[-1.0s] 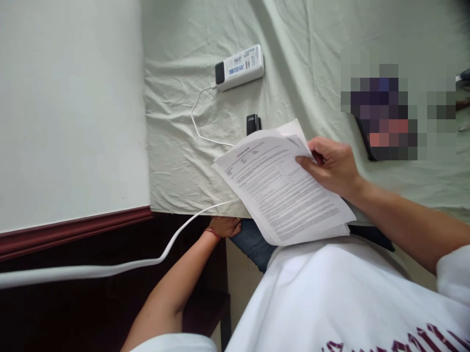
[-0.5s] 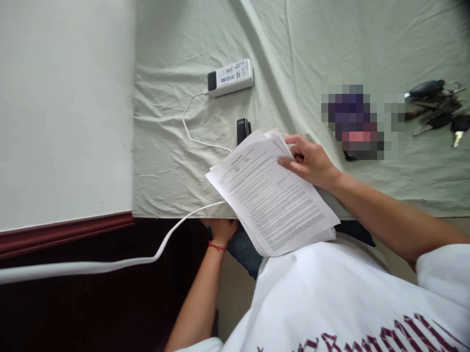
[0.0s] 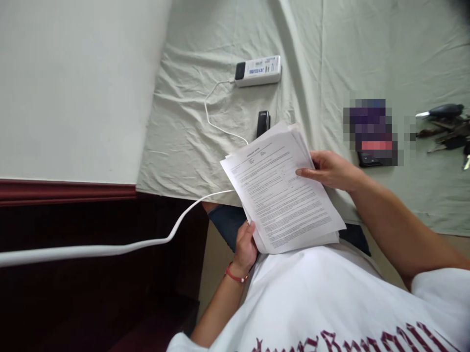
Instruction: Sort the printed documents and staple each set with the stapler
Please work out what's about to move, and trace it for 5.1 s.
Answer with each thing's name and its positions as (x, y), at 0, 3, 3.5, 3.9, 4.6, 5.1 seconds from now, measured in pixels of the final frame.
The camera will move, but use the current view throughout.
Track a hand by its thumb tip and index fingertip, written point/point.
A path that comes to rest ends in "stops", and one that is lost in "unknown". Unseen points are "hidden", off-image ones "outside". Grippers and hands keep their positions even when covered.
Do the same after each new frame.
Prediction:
stack of printed documents: (283, 190) (270, 176) (294, 187) (296, 198) (308, 197) (313, 202)
left hand: (253, 220)/(262, 214) (254, 193)/(260, 192) (263, 195)/(270, 189) (264, 187)/(269, 186) (271, 170)/(271, 169) (275, 169)/(279, 165)
right hand: (295, 176)/(290, 169) (317, 200)/(311, 191) (321, 168)/(313, 167) (317, 173)/(307, 174) (331, 138)/(325, 115) (275, 153)/(262, 153)

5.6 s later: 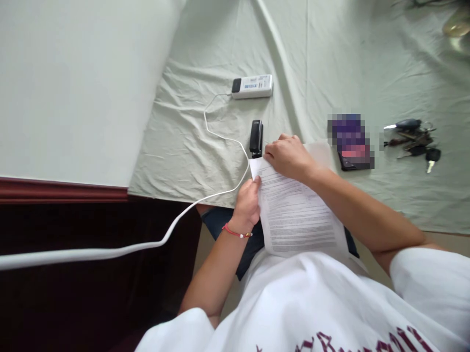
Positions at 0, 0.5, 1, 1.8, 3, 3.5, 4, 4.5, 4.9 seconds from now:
stack of printed documents: (298, 202) (300, 199) (298, 193) (297, 196) (283, 202) (284, 202) (280, 200) (286, 195) (297, 197)
left hand: (264, 172)/(266, 177) (264, 173)/(262, 175) (265, 175)/(262, 179) (265, 177)/(265, 178) (249, 187)/(249, 192) (248, 188)/(250, 192) (246, 189)/(248, 197) (248, 189)/(248, 190) (258, 184)/(258, 184)
right hand: (267, 152)/(270, 161) (268, 148)/(269, 153) (265, 132)/(265, 134) (245, 141)/(239, 139) unknown

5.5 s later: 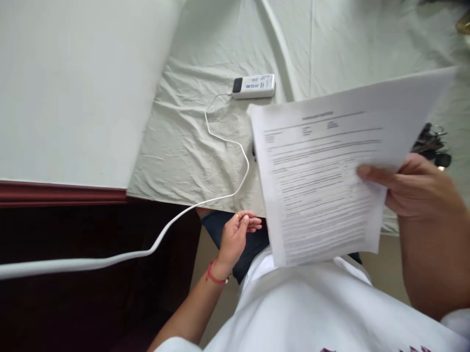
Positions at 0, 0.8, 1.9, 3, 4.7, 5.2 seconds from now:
stack of printed documents: (330, 176) (282, 174) (290, 172) (288, 176) (289, 173) (288, 170)
left hand: (250, 213)/(253, 216) (229, 220)/(232, 211) (223, 225)/(227, 218) stops
right hand: (355, 169)/(349, 161) (300, 153)/(303, 149) (305, 150)/(311, 156) (304, 151)/(310, 158) (310, 150)/(305, 151) (305, 158)/(311, 167)

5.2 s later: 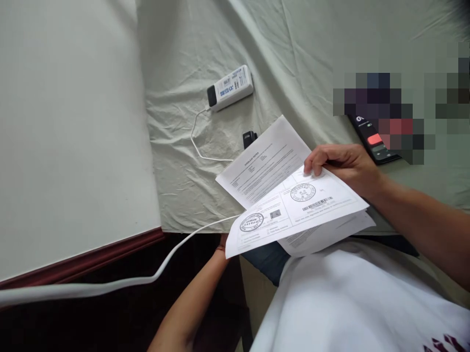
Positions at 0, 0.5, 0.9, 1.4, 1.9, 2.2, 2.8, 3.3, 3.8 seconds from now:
right hand: (310, 169)/(321, 179) (311, 165)/(324, 179) (311, 166)/(320, 180) (307, 161)/(306, 163) (308, 167)/(306, 168) (302, 167)/(304, 164) (304, 164)/(305, 167) (305, 163)/(300, 150) (307, 174)/(305, 181)

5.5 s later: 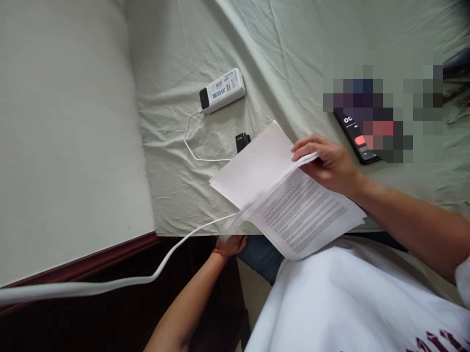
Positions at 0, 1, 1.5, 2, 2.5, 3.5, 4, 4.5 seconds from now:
right hand: (297, 165)/(296, 165) (291, 165)/(290, 149) (291, 168)/(286, 143) (294, 167)/(286, 145) (297, 177)/(294, 182) (296, 178)/(300, 184) (296, 177)/(300, 185) (296, 174)/(293, 175)

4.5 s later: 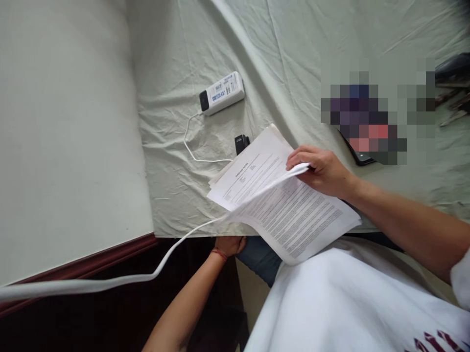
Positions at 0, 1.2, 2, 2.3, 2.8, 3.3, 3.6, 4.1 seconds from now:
right hand: (294, 175)/(291, 176) (291, 167)/(296, 169) (296, 180)/(300, 181) (296, 176)/(302, 175) (293, 178)/(301, 177) (292, 175)/(296, 173) (294, 172)/(289, 155) (292, 182)/(295, 182)

